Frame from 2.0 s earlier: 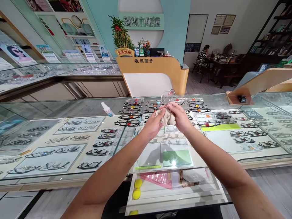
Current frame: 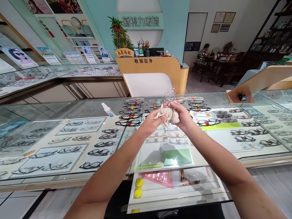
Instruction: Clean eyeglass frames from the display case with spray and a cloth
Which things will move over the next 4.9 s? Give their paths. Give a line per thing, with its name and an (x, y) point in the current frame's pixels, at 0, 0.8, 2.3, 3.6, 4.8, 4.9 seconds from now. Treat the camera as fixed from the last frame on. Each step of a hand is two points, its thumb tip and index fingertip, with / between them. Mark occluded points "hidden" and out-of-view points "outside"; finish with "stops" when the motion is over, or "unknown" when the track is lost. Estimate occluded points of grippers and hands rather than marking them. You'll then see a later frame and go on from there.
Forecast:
clear-framed eyeglasses: (169, 100) (171, 100) (161, 108) (163, 111) stops
beige cleaning cloth: hidden (161, 109) (150, 103) (157, 112) stops
right hand: (170, 103)/(171, 106) (172, 100)/(172, 103) (161, 110)/(163, 114) (164, 110)/(166, 114) stops

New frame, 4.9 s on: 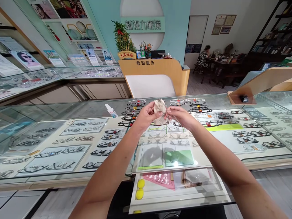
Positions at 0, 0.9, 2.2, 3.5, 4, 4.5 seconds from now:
clear-framed eyeglasses: (166, 113) (164, 111) (161, 109) (162, 108) (161, 114) (164, 106)
beige cleaning cloth: (159, 113) (158, 113) (156, 113) (158, 112) (154, 111) (149, 110)
left hand: (166, 114)/(163, 107) (155, 101)/(159, 107) (160, 109)/(158, 108) (164, 109)/(161, 108) (154, 103)/(154, 107) (148, 100)/(152, 108)
right hand: (166, 111)/(169, 116) (165, 111)/(167, 115) (163, 113)/(164, 117) (163, 112)/(166, 116) (157, 117)/(159, 119) (168, 106)/(169, 111)

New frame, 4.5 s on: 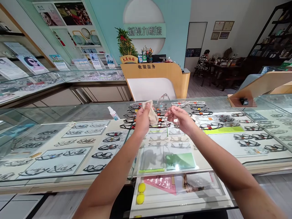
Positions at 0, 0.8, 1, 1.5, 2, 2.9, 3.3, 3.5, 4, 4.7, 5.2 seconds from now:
clear-framed eyeglasses: (166, 109) (169, 106) (168, 110) (171, 105) (171, 62) (161, 55) (161, 55) (160, 55) (158, 60) (158, 60) (163, 58)
beige cleaning cloth: (151, 113) (167, 148) stops
left hand: (150, 103)/(153, 110) (166, 115)/(159, 106) (169, 118)/(158, 101) (175, 114)/(163, 92) (166, 77)/(136, 45) (152, 69)/(129, 46) (152, 69)/(132, 45) (153, 69)/(129, 46) (154, 69)/(134, 45) (159, 76)/(132, 45) (156, 76)/(138, 54)
right hand: (170, 109)/(171, 113) (174, 108)/(176, 113) (174, 112)/(176, 116) (181, 106)/(182, 112) (202, 62)/(202, 41) (181, 72)/(191, 49) (183, 71)/(190, 50) (183, 71)/(189, 52) (178, 77)/(181, 63) (177, 76)/(181, 61) (179, 72)/(191, 38)

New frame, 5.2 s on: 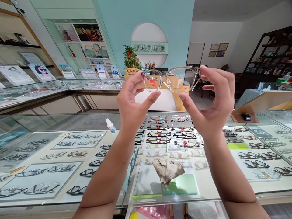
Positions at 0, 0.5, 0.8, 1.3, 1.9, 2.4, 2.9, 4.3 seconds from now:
clear-framed eyeglasses: (168, 80) (167, 80) (167, 80) (164, 83) (168, 83) (171, 83) (170, 82) (173, 87)
left hand: (160, 96)/(143, 73) (161, 96)/(143, 73) (164, 96)/(137, 72) (162, 95)/(137, 76) (159, 93)/(146, 77) (162, 96)/(150, 78) (162, 95)/(145, 78) (168, 103)/(143, 75)
right hand: (184, 94)/(198, 66) (186, 98)/(196, 68) (187, 93)/(196, 66) (188, 91)/(186, 77) (201, 88)/(194, 73) (205, 90)/(198, 68) (207, 86)/(198, 75) (206, 81)/(203, 80)

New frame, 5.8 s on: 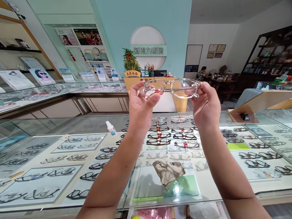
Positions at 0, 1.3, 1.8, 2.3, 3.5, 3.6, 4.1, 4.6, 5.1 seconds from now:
clear-framed eyeglasses: (170, 88) (174, 86) (178, 120) (178, 121) hidden hidden hidden hidden hidden
black-framed eyeglasses: hidden hidden hidden hidden (177, 118) (177, 117) (164, 117) (157, 134) (161, 133)
left hand: (159, 92)/(146, 83) (157, 90)/(161, 97) (153, 105)/(143, 109) (155, 138)/(155, 134) (156, 133)/(158, 128) (155, 130)/(157, 129) (150, 110)/(152, 111) (164, 127)/(163, 130) (168, 129)/(165, 129)
right hand: (200, 84)/(192, 89) (176, 96)/(173, 96) (183, 122)/(180, 122) (184, 125)/(182, 125) unknown

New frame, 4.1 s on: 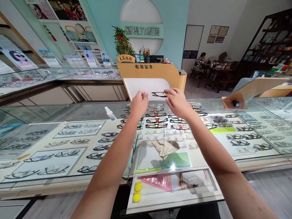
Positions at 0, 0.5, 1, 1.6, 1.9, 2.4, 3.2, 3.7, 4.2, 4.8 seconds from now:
black-framed eyeglasses: (161, 94) (155, 109) (158, 108) (161, 111) (163, 113) (166, 105) (163, 105) (161, 106) (158, 107) (161, 108)
small white spray bottle: (110, 114) (110, 114) (110, 114) (110, 114) (110, 114) (110, 114) (110, 114) (110, 114) (124, 110) (144, 105)
left hand: (148, 95)/(149, 96) (160, 111)/(160, 114) (164, 112)/(161, 113) (160, 110)/(158, 112) (151, 106)/(151, 108) (148, 106)/(148, 106) (163, 115)/(164, 114) (125, 103)/(108, 100) unknown
right hand: (167, 99)/(162, 98) (162, 115)/(157, 110) (164, 110)/(162, 112) (166, 112)/(167, 114) (167, 113)/(169, 115) (172, 106)/(174, 109) (173, 105)/(174, 106) (177, 101)/(177, 103) (176, 102)/(176, 104) (175, 103)/(176, 105)

